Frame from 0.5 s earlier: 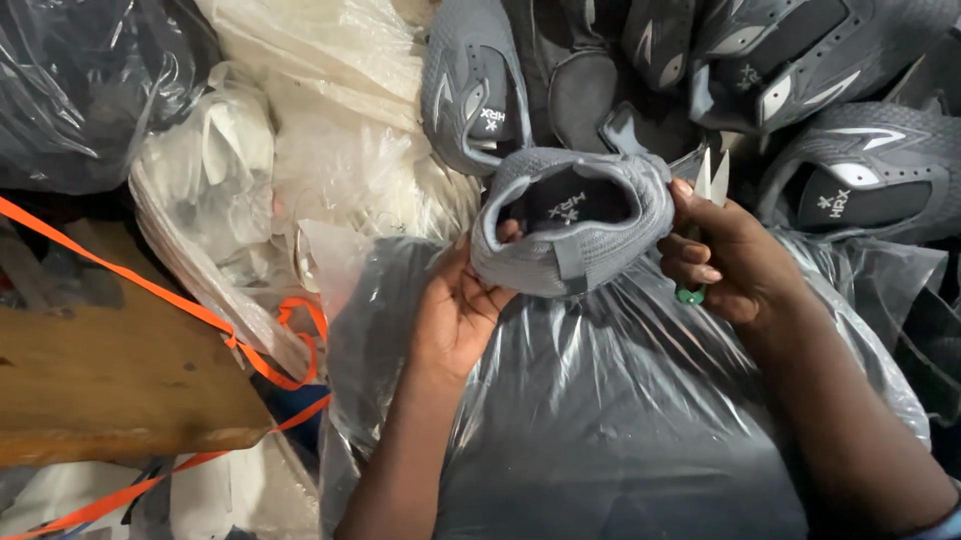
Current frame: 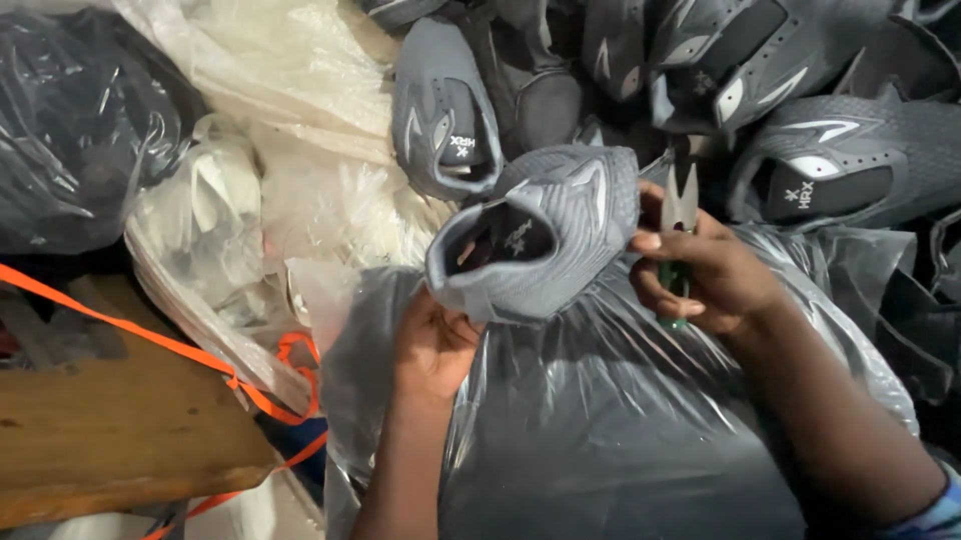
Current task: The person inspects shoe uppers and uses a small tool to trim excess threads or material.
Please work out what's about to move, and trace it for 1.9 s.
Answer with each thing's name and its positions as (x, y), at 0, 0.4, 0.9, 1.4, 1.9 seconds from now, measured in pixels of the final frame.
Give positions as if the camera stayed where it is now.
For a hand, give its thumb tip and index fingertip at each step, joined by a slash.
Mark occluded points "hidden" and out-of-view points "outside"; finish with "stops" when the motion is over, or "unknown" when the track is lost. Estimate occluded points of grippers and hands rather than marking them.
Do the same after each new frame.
grey knit shoe upper: (538, 233) (523, 212) (499, 251) (550, 236) (561, 260)
green-handled thread snips: (677, 240) (657, 214) (603, 248) (537, 290) (672, 192)
left hand: (434, 280)/(459, 255) (428, 267)/(423, 224) (432, 296)/(422, 290) (502, 325)/(487, 332) (449, 303)/(438, 301)
right hand: (649, 240)/(618, 191) (625, 216)/(616, 207) (558, 308)/(543, 230) (537, 310)/(533, 285) (633, 228)/(617, 169)

